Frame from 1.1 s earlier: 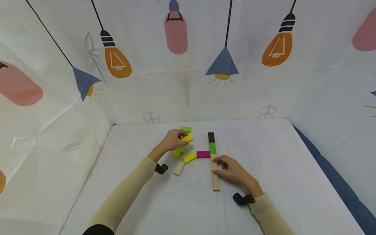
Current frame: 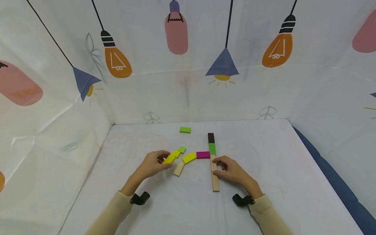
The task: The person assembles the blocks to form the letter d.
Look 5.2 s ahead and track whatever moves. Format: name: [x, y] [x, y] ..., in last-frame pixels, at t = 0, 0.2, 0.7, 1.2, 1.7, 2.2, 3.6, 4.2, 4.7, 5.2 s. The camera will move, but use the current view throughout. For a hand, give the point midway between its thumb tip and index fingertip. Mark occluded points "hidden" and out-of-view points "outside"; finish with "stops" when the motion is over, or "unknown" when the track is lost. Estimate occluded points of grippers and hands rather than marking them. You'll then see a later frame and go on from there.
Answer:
yellow rectangular block: [169, 159] [167, 163] [164, 172] [164, 176] [164, 177] [165, 179] [172, 185] [175, 184] stops
left hand: [171, 162] [168, 165] [167, 173] [166, 178] [167, 178] [164, 179] [170, 187] [174, 186] stops

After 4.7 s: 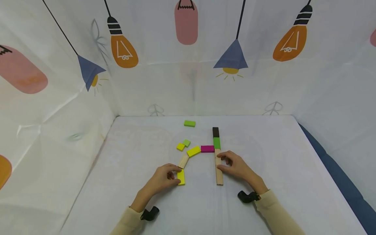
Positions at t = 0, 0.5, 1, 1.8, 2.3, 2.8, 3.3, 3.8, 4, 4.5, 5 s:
left hand: [181, 179] [181, 179] [182, 179] [182, 179] [182, 179] [182, 178] [179, 162] [183, 136] [188, 131] [192, 122] [193, 123]

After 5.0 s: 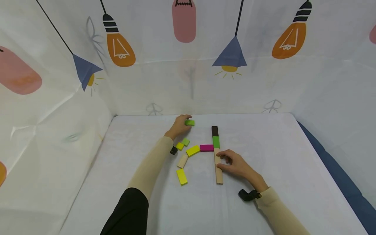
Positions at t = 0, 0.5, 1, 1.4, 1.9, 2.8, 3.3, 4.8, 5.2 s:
light green rectangular block: [189, 123] [189, 124] [188, 124] [191, 129] [187, 144] [195, 168] [197, 181] [194, 184] [195, 184]
left hand: [192, 122] [190, 125] [189, 125] [192, 130] [189, 146] [197, 171] [199, 185] [198, 188] [198, 189]

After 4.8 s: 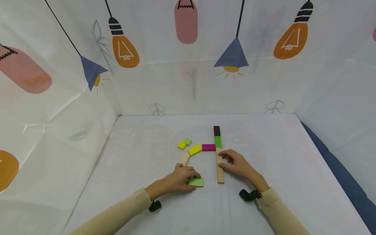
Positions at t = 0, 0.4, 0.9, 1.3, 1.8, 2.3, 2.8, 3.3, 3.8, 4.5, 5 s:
left hand: [199, 187] [200, 187] [200, 187] [200, 186] [193, 185] [187, 182] [190, 181] [185, 166] [182, 148] stops

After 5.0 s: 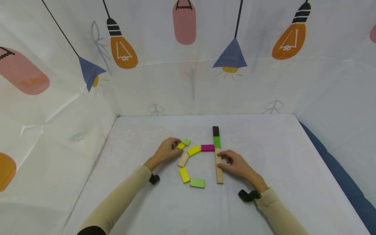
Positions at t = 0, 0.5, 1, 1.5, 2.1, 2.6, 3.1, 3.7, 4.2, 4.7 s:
small yellow square block: [181, 146] [180, 148] [181, 151] [191, 158] [203, 175] [209, 183] stops
left hand: [182, 148] [181, 150] [183, 153] [192, 161] [205, 178] [211, 186] [211, 186] [208, 186] [199, 168] [188, 146]

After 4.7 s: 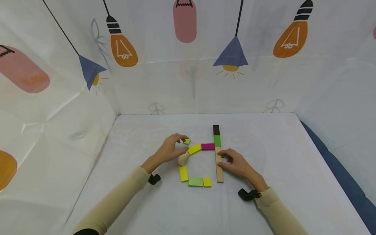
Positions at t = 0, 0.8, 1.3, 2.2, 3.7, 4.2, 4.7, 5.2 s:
small light green square block: [187, 141] [187, 141] [187, 141] [186, 140] [200, 160] [211, 175] [215, 181] [213, 180]
left hand: [188, 145] [185, 140] [188, 141] [186, 142] [200, 164] [212, 179] [217, 185] [214, 184]

